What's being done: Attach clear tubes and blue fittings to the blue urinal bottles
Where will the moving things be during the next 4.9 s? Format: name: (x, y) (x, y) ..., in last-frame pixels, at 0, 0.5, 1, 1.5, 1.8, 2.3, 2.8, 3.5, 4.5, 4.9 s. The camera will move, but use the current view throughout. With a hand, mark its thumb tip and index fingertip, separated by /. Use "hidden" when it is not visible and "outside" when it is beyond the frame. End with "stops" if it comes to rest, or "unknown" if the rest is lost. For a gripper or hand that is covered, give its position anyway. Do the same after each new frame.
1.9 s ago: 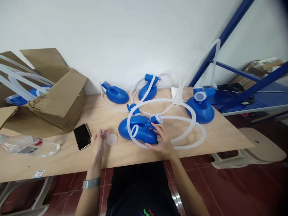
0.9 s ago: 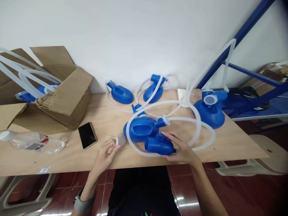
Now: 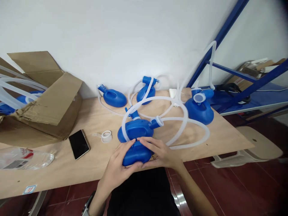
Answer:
small blue receiver cup with handle: (137, 154) (132, 156) (132, 156) (135, 152) (135, 152) (135, 152) (135, 151) (134, 150) (99, 140) (104, 126)
clear corrugated tube with cap: (176, 101) (168, 115) (165, 109) (161, 110) (161, 111) (163, 112) (166, 113) (175, 100) (164, 138) (158, 154)
left hand: (138, 162)/(133, 140) (123, 149)/(121, 146) (127, 153)/(121, 147) (127, 147)/(124, 144) (128, 145)/(124, 141) unknown
right hand: (143, 167)/(140, 139) (153, 160)/(145, 159) (150, 155)/(148, 164) (154, 150)/(151, 155) (156, 149)/(152, 154) (155, 149)/(152, 153) (155, 147)/(150, 150) (168, 142)/(155, 137) (201, 106)/(201, 104) (174, 111)/(173, 103)

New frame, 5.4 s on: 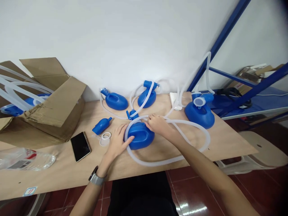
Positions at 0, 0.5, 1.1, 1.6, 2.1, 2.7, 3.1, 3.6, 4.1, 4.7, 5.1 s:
blue urinal bottle: (140, 136) (142, 136) (138, 134) (139, 134) (138, 135) (139, 136) (138, 135) (139, 135) (139, 131) (136, 128) (134, 127)
clear corrugated tube with cap: (158, 164) (162, 166) (167, 179) (168, 185) stops
white plastic ring: hidden hidden (154, 123) (154, 123) (154, 123) (154, 123) (154, 124) (154, 124) (153, 138) (136, 144) (134, 144)
left hand: (132, 135)/(129, 124) (131, 129)/(136, 128) (131, 127)/(131, 128) (130, 127)/(130, 127) (130, 127)/(130, 127) (130, 127)/(130, 127) (130, 126)/(130, 126) (129, 125)/(130, 124) (129, 119)/(129, 118) (142, 149)/(139, 152) (137, 146)/(137, 149)
right hand: (145, 123)/(147, 123) (148, 112)/(155, 123) (160, 116)/(161, 118) (150, 121)/(156, 127) (151, 122)/(159, 126) (151, 123)/(159, 128) (154, 123)/(157, 129) (152, 124)/(156, 130) (155, 144)/(152, 143) (136, 149)/(132, 138) (133, 145)/(126, 141)

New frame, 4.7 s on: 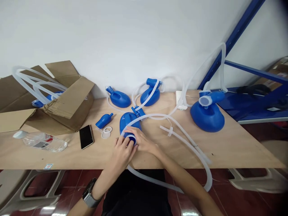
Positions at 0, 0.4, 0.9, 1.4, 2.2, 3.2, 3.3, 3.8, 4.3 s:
small blue receiver cup with handle: (104, 121) (104, 121) (104, 121) (104, 121) (104, 121) (95, 117) (95, 124) (144, 141) (148, 143)
white plastic ring: (130, 139) (129, 139) (125, 138) (124, 137) (123, 141) (84, 116) (84, 119) (123, 132) (138, 138)
left hand: (134, 144)/(131, 147) (130, 141)/(131, 144) (130, 142)/(131, 144) (128, 140)/(129, 143) (126, 143)/(127, 149) (96, 122)/(88, 115) (96, 132)/(88, 119) (122, 137)/(123, 134) (136, 143)/(138, 143)
right hand: (129, 144)/(125, 133) (127, 139)/(121, 135) (125, 136)/(120, 134) (124, 135)/(119, 133) (122, 134)/(119, 132) (132, 130)/(127, 118) (135, 133)/(132, 122) (152, 139)/(152, 135) (156, 141)/(155, 137)

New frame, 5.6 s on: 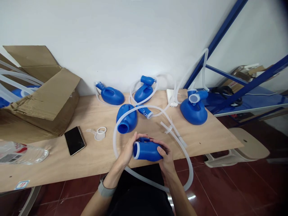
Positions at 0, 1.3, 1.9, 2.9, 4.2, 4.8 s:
small blue receiver cup with handle: (149, 151) (147, 133) stops
white plastic ring: (102, 130) (104, 129) (122, 127) hidden (116, 129) (116, 129)
white plastic ring: (136, 150) (136, 131) stops
translucent lid with strap: (99, 136) (99, 136) (99, 136) (99, 136) (101, 134) (93, 133)
left hand: (137, 132)/(147, 137) (107, 129)/(106, 131) (128, 128)/(125, 120) (125, 123)/(123, 120) (103, 138)/(104, 131) (98, 132)/(90, 131)
right hand: (156, 145)/(153, 142) (153, 132)/(150, 127) (128, 129)/(123, 119) (121, 126)/(118, 120) (169, 132)/(176, 126) (164, 131)/(166, 122)

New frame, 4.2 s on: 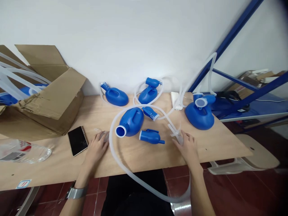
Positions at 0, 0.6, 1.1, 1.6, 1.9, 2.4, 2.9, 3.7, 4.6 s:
small blue receiver cup with handle: (151, 137) (151, 137) (158, 139) (159, 152) (155, 152) (157, 151) (151, 143) (151, 143) (150, 140)
translucent lid with strap: (105, 136) (98, 134) (135, 143) (147, 146) (146, 146) (151, 149) (145, 143) hidden (145, 139)
left hand: (107, 140)/(108, 133) (103, 134)/(94, 132) (134, 150)/(130, 144) (145, 150)/(146, 138) (153, 150)/(149, 139) (155, 161)/(160, 137) (150, 143)/(152, 131) (147, 135)/(150, 134) (149, 131)/(148, 132)
right hand: (175, 137)/(182, 130) (169, 135)/(172, 126) (160, 143)/(161, 136) (160, 154)/(162, 154) (154, 156)/(157, 150) (151, 158)/(155, 145) (158, 151)/(162, 133) (150, 136)/(148, 138) (151, 133)/(151, 132)

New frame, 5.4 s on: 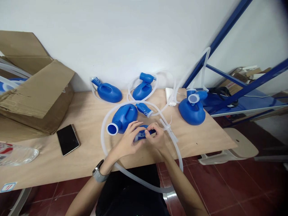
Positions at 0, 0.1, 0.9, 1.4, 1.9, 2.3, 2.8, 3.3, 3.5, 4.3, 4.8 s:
small blue receiver cup with handle: (141, 136) (143, 139) (134, 129) (133, 124) (137, 124) (135, 125) stops
blue urinal bottle: (125, 118) (125, 118) (125, 118) (125, 118) (125, 118) (125, 118) (125, 118) (115, 113) (114, 114) (118, 113) (118, 114)
clear corrugated tube with cap: (144, 184) (144, 184) (143, 181) (143, 179) (145, 170) (134, 187) (81, 157) (75, 154) (74, 152) (74, 149) (70, 167)
translucent lid with strap: (136, 139) (136, 142) (125, 129) stops
left hand: (144, 139)/(147, 131) (142, 144)/(145, 130) (133, 133)/(129, 123) (131, 128)/(126, 119) (134, 129)/(128, 118) (137, 133)/(136, 123) (121, 133)/(107, 118) (79, 124)/(77, 122) (93, 120)/(89, 118) (100, 116)/(101, 110) (98, 118)/(99, 108)
right hand: (146, 130)/(147, 132) (143, 128)/(145, 131) (165, 125)/(171, 114) (170, 121)/(192, 115) (168, 122)/(177, 114) (153, 127)/(161, 112) (114, 154)/(110, 129) (122, 109)/(121, 101) (118, 108)/(117, 102) (121, 107)/(120, 104) (120, 107)/(119, 104)

